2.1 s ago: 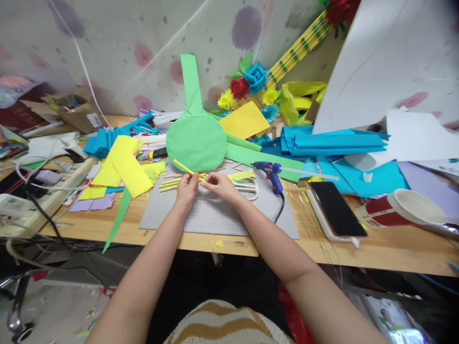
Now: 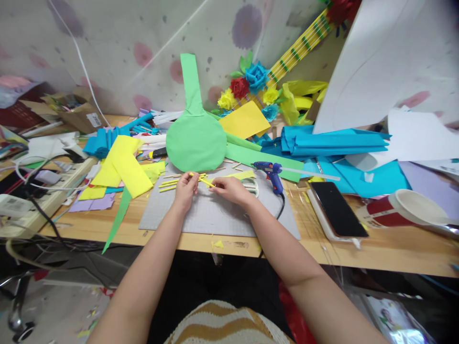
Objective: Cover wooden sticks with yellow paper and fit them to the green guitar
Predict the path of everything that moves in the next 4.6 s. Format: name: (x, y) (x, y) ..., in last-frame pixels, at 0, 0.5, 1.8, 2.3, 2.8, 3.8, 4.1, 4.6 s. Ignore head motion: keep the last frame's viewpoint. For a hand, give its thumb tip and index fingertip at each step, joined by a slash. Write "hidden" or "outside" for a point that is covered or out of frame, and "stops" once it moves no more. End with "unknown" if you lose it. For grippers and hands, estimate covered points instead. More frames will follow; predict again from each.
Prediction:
yellow paper-covered stick: (207, 183) (206, 179) (211, 181) (213, 179) (188, 177) (192, 192) (201, 192) (202, 191)
blue hot glue gun: (270, 172) (270, 172) (270, 172) (270, 172) (270, 172) (272, 171) (269, 170) (250, 167)
left hand: (199, 173)/(198, 176) (208, 179)/(205, 177) (196, 174)/(195, 177) (195, 173)/(195, 178) (179, 154)/(182, 160) (204, 174)/(204, 172) (210, 176)/(211, 173) (209, 179)/(208, 171)
right hand: (210, 190)/(214, 191) (210, 186)/(215, 190) (218, 186)/(220, 187) (217, 186)/(219, 188) (226, 177)/(227, 183) (263, 184)/(274, 192) (261, 176)/(267, 177) (243, 174)/(247, 179)

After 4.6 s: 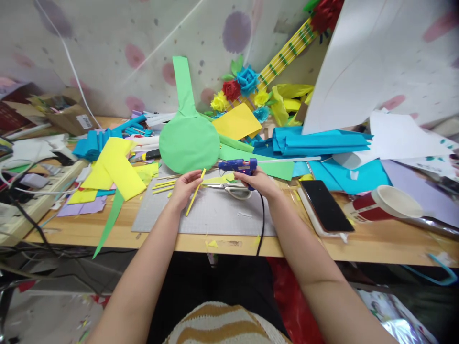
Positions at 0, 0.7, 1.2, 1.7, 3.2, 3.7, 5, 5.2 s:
blue hot glue gun: (242, 167) (234, 175) (234, 175) stops
right hand: (235, 174)/(239, 180) (227, 181)/(228, 182) (226, 181)/(226, 178) (225, 184)/(227, 182) stops

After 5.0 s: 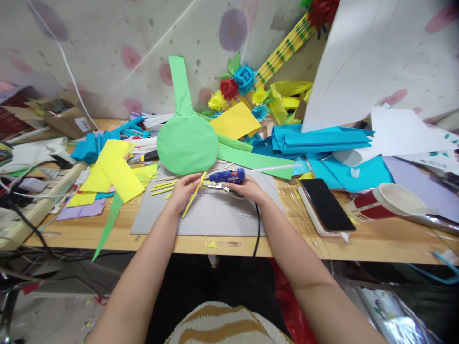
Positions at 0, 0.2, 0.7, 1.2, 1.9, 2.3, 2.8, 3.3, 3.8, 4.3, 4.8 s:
yellow paper-covered stick: (194, 194) (194, 194) (194, 194) (191, 191) (196, 183) (198, 184) stops
blue hot glue gun: (232, 177) (230, 178) (227, 181) (257, 168) (267, 174) stops
left hand: (202, 181)/(202, 175) (202, 181)/(203, 174) (202, 181)/(203, 174) (196, 177)/(196, 171) (189, 174)/(183, 169) (189, 174)/(182, 171) (197, 176)/(193, 176) (189, 173)/(192, 177) (185, 171)/(192, 173) (178, 169)/(185, 175) (194, 172)/(195, 175)
right hand: (225, 185)/(225, 181) (224, 186)/(224, 182) (222, 189)/(221, 184) (248, 174)/(250, 177) (266, 185)/(278, 182) (235, 193)/(241, 190) (206, 186)/(208, 189) (208, 188)/(209, 191) (208, 188)/(208, 192) stops

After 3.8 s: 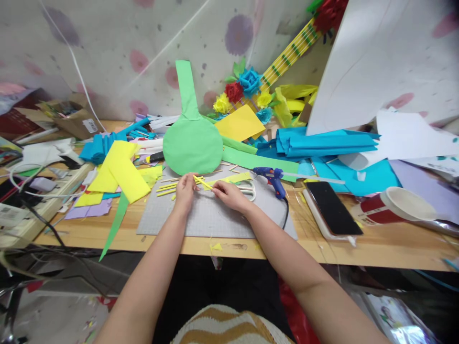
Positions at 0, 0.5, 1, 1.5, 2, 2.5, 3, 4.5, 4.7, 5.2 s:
yellow paper-covered stick: (206, 185) (202, 185) (205, 183) (199, 179) (198, 183) hidden hidden hidden hidden hidden
white-handled scissors: (243, 189) (243, 189) (243, 189) (234, 189) (244, 170) (225, 190) (224, 192) (224, 191) (228, 186) (224, 191)
left hand: (191, 172)/(197, 175) (185, 170)/(190, 176) (200, 174)/(201, 176) (209, 178)/(206, 182) (204, 184)/(205, 182) (204, 184)/(206, 186) (208, 186)/(209, 186) (209, 183)/(211, 190) (207, 182)/(211, 187) (209, 184)/(210, 184)
right hand: (213, 189)/(214, 193) (211, 191)/(210, 195) (210, 189)/(211, 195) (243, 193)/(238, 186) (243, 180)/(238, 176) (221, 204)/(225, 191) (219, 204)/(225, 195) (221, 200)/(230, 197) (222, 196)/(231, 192) (220, 202)/(227, 196)

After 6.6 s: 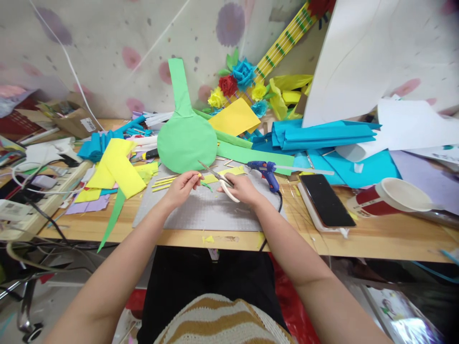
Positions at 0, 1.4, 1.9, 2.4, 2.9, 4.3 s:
white-handled scissors: (221, 180) (226, 176) (223, 185) (218, 189) stops
green paper guitar: (187, 140) (187, 140) (187, 140) (187, 140) (187, 140) (201, 158)
bunch of yellow paper-covered sticks: (165, 183) (165, 183) (165, 183) (177, 180) (179, 179) (168, 157)
left hand: (199, 176)/(203, 179) (197, 175)/(198, 178) (181, 166)/(180, 180) (177, 185)/(178, 178) (176, 187)/(177, 178) (178, 153)/(176, 148)
right hand: (216, 189)/(226, 188) (227, 182)/(230, 180) (233, 185)/(230, 181) (231, 179)/(228, 173) (230, 180)/(227, 177) (232, 178)/(231, 175)

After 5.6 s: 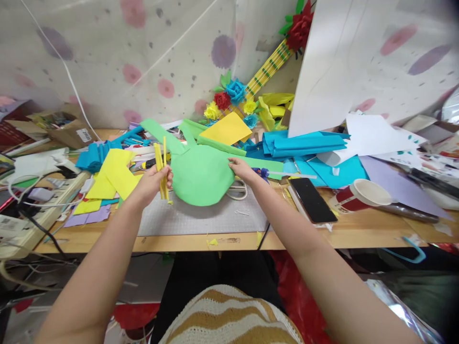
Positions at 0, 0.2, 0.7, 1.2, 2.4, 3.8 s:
green paper guitar: (201, 173) (204, 186) stops
bunch of yellow paper-covered sticks: (162, 170) (172, 180) (209, 180) (204, 180) (211, 180) (205, 180)
left hand: (171, 168)/(170, 171) (182, 176)/(182, 178) (222, 180)/(218, 179) (212, 174)/(213, 178) (216, 177)/(213, 175) unknown
right hand: (228, 165)/(224, 159) (226, 163)/(220, 161) (216, 172)/(219, 177) (220, 178)/(224, 183) (220, 179)/(223, 185) (208, 161)/(211, 162)

